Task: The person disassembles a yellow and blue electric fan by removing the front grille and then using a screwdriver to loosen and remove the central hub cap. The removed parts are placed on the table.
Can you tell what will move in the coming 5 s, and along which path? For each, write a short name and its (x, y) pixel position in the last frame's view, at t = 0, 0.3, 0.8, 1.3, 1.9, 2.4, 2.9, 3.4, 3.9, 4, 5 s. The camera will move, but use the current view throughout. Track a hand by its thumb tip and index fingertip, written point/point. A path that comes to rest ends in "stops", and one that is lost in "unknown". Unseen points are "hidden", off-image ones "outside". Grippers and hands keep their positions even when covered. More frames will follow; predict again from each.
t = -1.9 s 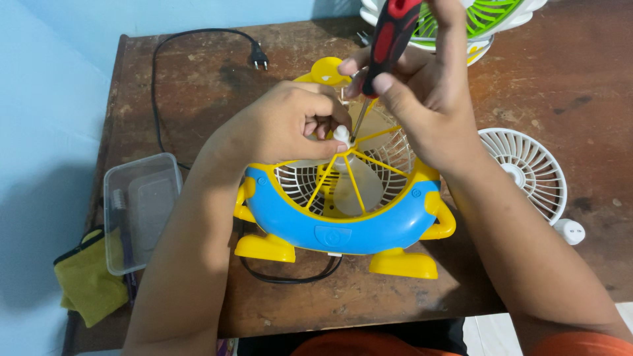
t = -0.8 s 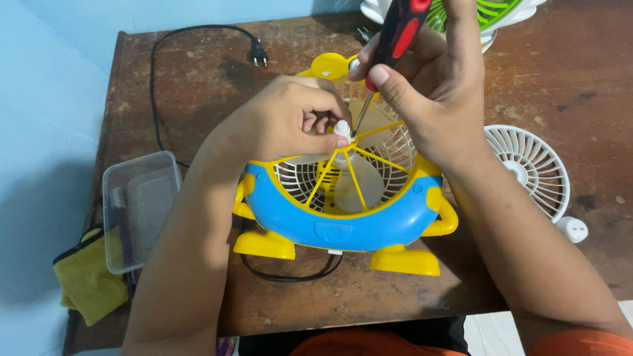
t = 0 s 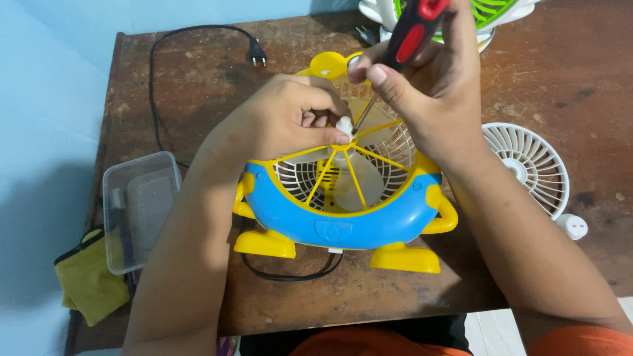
red and black screwdriver: (399, 54) (406, 49) (420, 46) (411, 42) (322, 173) (170, 311) (164, 241) (171, 216) (148, 199) stops
small white hub cap: (344, 128) (344, 123) (346, 120) (327, 128) (247, 191) (146, 232) (105, 230) (131, 216) (116, 199) (119, 202) (120, 206)
left hand: (347, 145)/(346, 127) (347, 139)/(347, 121) (346, 133)/(346, 120) (331, 144)/(327, 128) (254, 205)/(250, 181) (149, 250)/(149, 226) (112, 240)/(109, 227) (130, 224)/(125, 214) (113, 211)/(109, 200) (121, 216)/(111, 205) (78, 220)/(59, 195)
right hand: (372, 67)/outside (389, 54)/outside (414, 34)/outside (389, 53)/outside (305, 198)/(309, 77) (157, 341)/(134, 246) (146, 251)/(150, 199) (149, 232)/(154, 216) (118, 214)/(124, 197) (124, 214)/(132, 196) (125, 220)/(130, 196)

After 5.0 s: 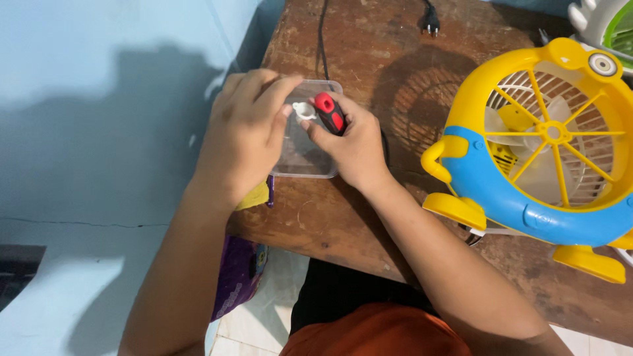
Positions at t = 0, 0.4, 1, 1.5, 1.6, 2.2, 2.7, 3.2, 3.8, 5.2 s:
red and black screwdriver: (331, 116) (329, 116) (332, 117) (332, 114) (335, 113) (391, 100) (616, 114) outside outside outside
small white hub cap: (304, 111) (304, 113) (305, 118) (302, 110) (304, 111) (349, 89) (492, 87) (620, 134) outside outside
left hand: (291, 106)/(296, 75) (301, 126)/(303, 106) (309, 127)/(307, 109) (295, 117)/(293, 97) (293, 111)/(290, 88) (349, 102)/(360, 66) (506, 118)/(521, 84) outside outside outside
right hand: (305, 125)/(313, 104) (305, 128)/(315, 106) (307, 128)/(328, 83) (304, 127)/(323, 90) (305, 123)/(315, 89) (355, 103)/(355, 105) (536, 101)/(525, 119) outside outside outside

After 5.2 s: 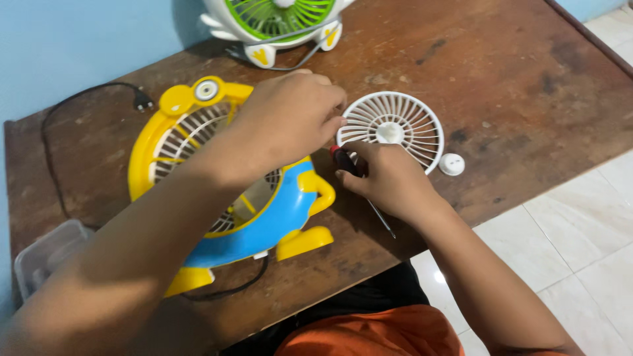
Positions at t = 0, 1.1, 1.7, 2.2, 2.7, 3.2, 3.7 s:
red and black screwdriver: (356, 178) hidden (300, 193) stops
yellow and blue fan: (228, 188) (228, 188) (213, 185) (163, 138) (185, 149) (238, 88) (222, 104)
black power cord with plug: (60, 198) (60, 198) (60, 198) (60, 198) (60, 198) (60, 198) (40, 180)
left hand: (342, 123)/(332, 115) (110, 189)/(104, 172) (118, 196)/(128, 193) (60, 171)/(42, 140) (104, 209)/(72, 174) (205, 246)/(192, 214) (135, 134)/(132, 134)
right hand: (341, 178)/(345, 154) (306, 183)/(310, 161) (277, 154)/(278, 150) (247, 128)/(245, 102) (251, 122)/(257, 99) (299, 73)/(301, 50) (281, 84)/(287, 72)

